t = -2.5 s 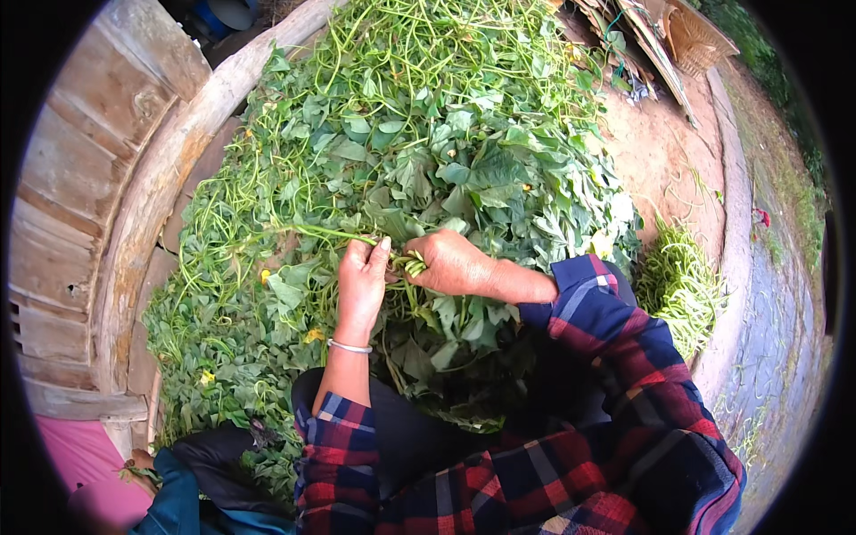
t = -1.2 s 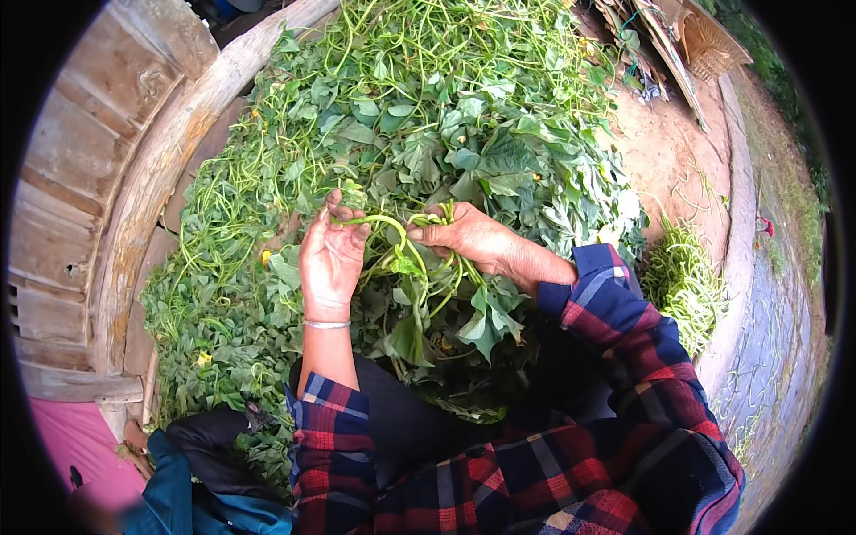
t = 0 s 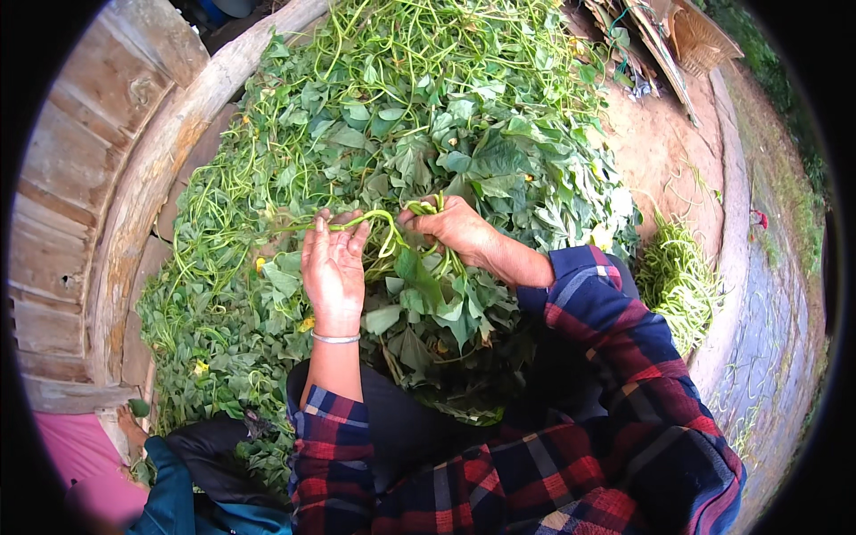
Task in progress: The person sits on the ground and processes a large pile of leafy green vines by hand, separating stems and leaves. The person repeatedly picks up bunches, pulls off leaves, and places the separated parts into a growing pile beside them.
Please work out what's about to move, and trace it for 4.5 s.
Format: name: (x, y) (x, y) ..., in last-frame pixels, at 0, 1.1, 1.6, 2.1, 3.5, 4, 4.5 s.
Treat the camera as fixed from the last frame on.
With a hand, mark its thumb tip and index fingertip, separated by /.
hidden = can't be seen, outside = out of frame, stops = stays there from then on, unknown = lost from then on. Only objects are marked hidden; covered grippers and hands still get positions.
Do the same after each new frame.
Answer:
bunch of green leaf stalks: (429, 214) (417, 276) (490, 172) (492, 190) (428, 226) (363, 226) (353, 229)
long green vine stem: (358, 219) (356, 240) (285, 243) hidden hidden hidden hidden
left hand: (319, 223)/(332, 211) (327, 220)/(341, 215) (279, 240)/(284, 225) (256, 390)/(252, 388) (460, 258)/(454, 226) (379, 209)/(390, 215) (349, 207)/(367, 210)
right hand: (406, 226)/(402, 221) (412, 287)/(400, 276) (463, 175)/(461, 179) (467, 200)/(467, 195) (405, 234)/(412, 229) (433, 201)/(430, 186) (421, 262)/(413, 250)

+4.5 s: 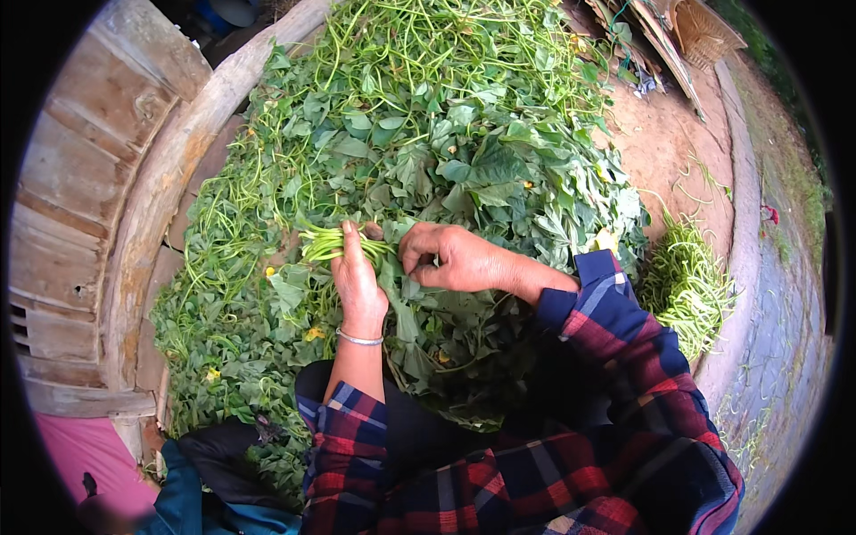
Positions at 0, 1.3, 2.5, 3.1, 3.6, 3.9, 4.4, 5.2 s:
bunch of green leaf stalks: (348, 245) (364, 238) (352, 241) (341, 243) (357, 240) (366, 240) (337, 242) (348, 247)
left hand: (343, 224)/(361, 225) (373, 220)/(383, 233) (357, 220)/(369, 226) (336, 221)/(355, 225) (359, 220)/(379, 225) (369, 222)/(388, 232) (336, 222)/(358, 226) (346, 226)/(364, 231)
right hand: (413, 277)/(405, 265) (420, 264)/(416, 255) (412, 253)/(409, 256) (408, 259)/(402, 247) (409, 256)/(409, 248) (409, 256)/(413, 249) (419, 236)/(419, 226) (410, 268)/(408, 254)

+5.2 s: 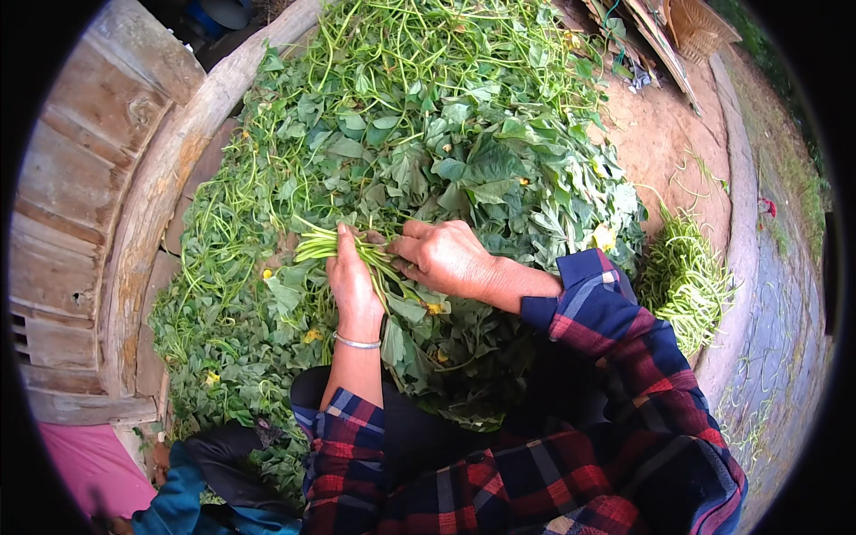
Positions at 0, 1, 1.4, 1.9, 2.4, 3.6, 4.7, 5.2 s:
bunch of green leaf stalks: (344, 247) (320, 256) (325, 252) (330, 249) (323, 250) (322, 252) (316, 259) (327, 272)
left hand: (341, 227)/(359, 231) (309, 235)/(329, 236) (313, 231)/(334, 234) (326, 230)/(347, 236) (312, 228)/(334, 235) (311, 230)/(337, 244) (301, 236)/(323, 245) (298, 237)/(317, 247)
right hand: (406, 268)/(404, 254) (431, 206)/(421, 203) (413, 269)/(408, 260) (425, 223)/(427, 222) (420, 282)/(417, 266) (417, 275)/(410, 268) (418, 256)/(418, 248) (401, 235)/(399, 240)

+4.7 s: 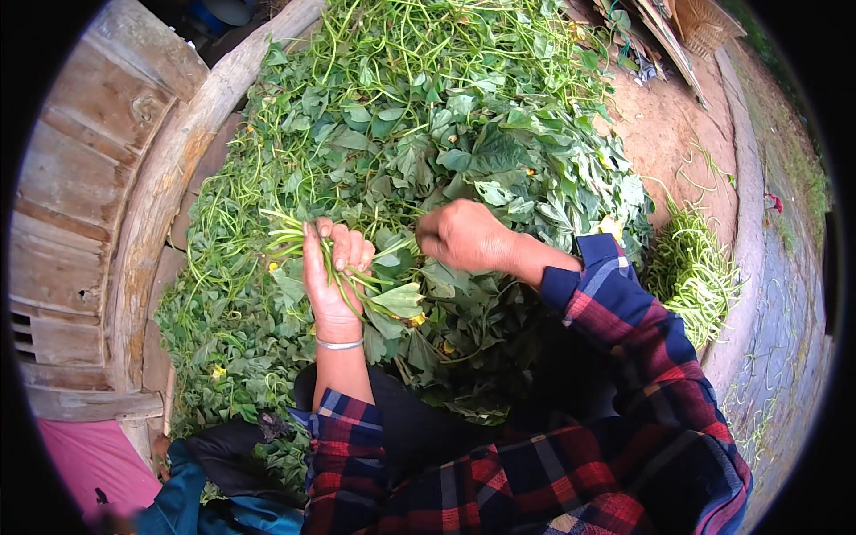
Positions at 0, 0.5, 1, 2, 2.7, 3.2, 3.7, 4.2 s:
bunch of green leaf stalks: (321, 249) (332, 261) (338, 253) (325, 252) (339, 245) (349, 239) (349, 238) (329, 248)
left hand: (306, 225)/(328, 235) (302, 227)/(321, 236) (314, 223)/(338, 230) (310, 231)/(333, 233) (331, 220)/(353, 227) (353, 217)/(370, 225) (350, 216)/(364, 223) (317, 225)/(341, 230)
right hand: (424, 246)/(424, 238) (406, 224)/(404, 230) (393, 275)/(389, 281) (404, 272)/(402, 259) (409, 258)/(404, 257) (418, 246)/(418, 243) (417, 226)/(418, 222) (390, 286)/(388, 271)

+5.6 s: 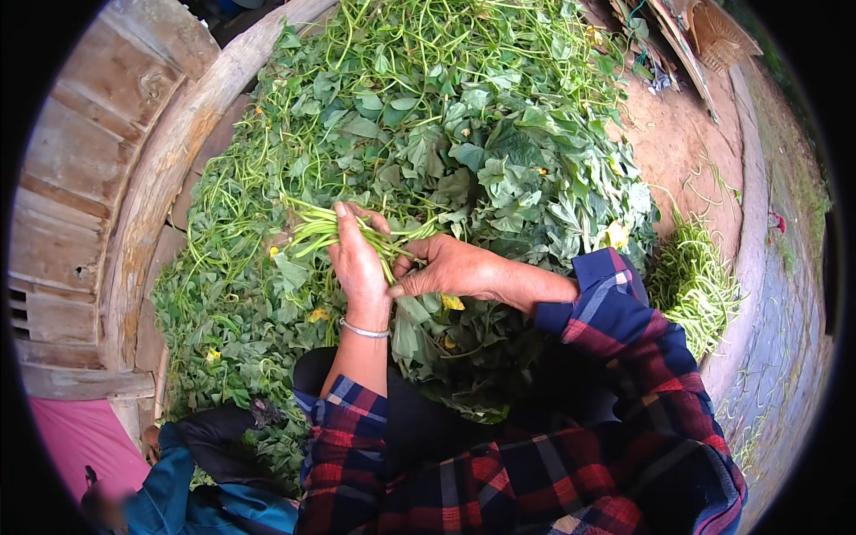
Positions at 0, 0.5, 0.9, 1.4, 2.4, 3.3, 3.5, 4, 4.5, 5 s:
bunch of green leaf stalks: (344, 231) (342, 231) (323, 235) (325, 239) (330, 231) (320, 244) (331, 239) (357, 235) (381, 223) (442, 216)
left hand: (339, 207)/(364, 214) (340, 206)/(363, 216) (301, 210)/(324, 214) (300, 212)/(321, 218) (311, 203)/(334, 211) (291, 218)/(310, 222) (305, 214)/(326, 219) (346, 209)/(369, 218) (403, 218)/(406, 224) (460, 248)/(447, 221)
right hand: (394, 294)/(398, 286) (405, 273)/(401, 284) (407, 265)/(408, 264) (396, 287)/(395, 287) (427, 274)/(423, 269) (411, 266)/(398, 248) (400, 283)/(390, 282) (421, 295)/(428, 296) (433, 217)/(432, 209) (424, 213)/(414, 216)

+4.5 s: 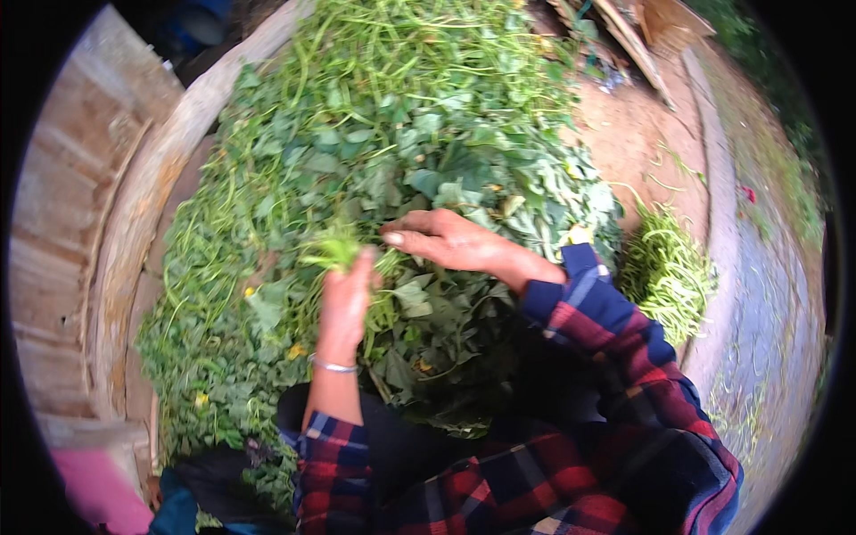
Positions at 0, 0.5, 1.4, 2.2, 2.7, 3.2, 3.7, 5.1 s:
bunch of green leaf stalks: (344, 258) (400, 245) (594, 179) (671, 278) hidden hidden hidden hidden
thin green vine stalk: hidden hidden hidden hidden hidden hidden (314, 261) (353, 242)
left hand: (364, 252)/(367, 257) (421, 274)/(406, 249) (371, 274)/(371, 265) (393, 325)/(393, 320) (429, 337)/(427, 329) (319, 300)/(314, 291) (315, 264)/(307, 257) (385, 270)/(379, 260)
right hand: (389, 248)/(390, 240) (381, 245)/(374, 249) (601, 142)/(595, 155) (671, 284)/(672, 260) (660, 242)/(658, 235) (418, 295)/(409, 288) (425, 290)/(422, 285) (373, 231)/(364, 232)

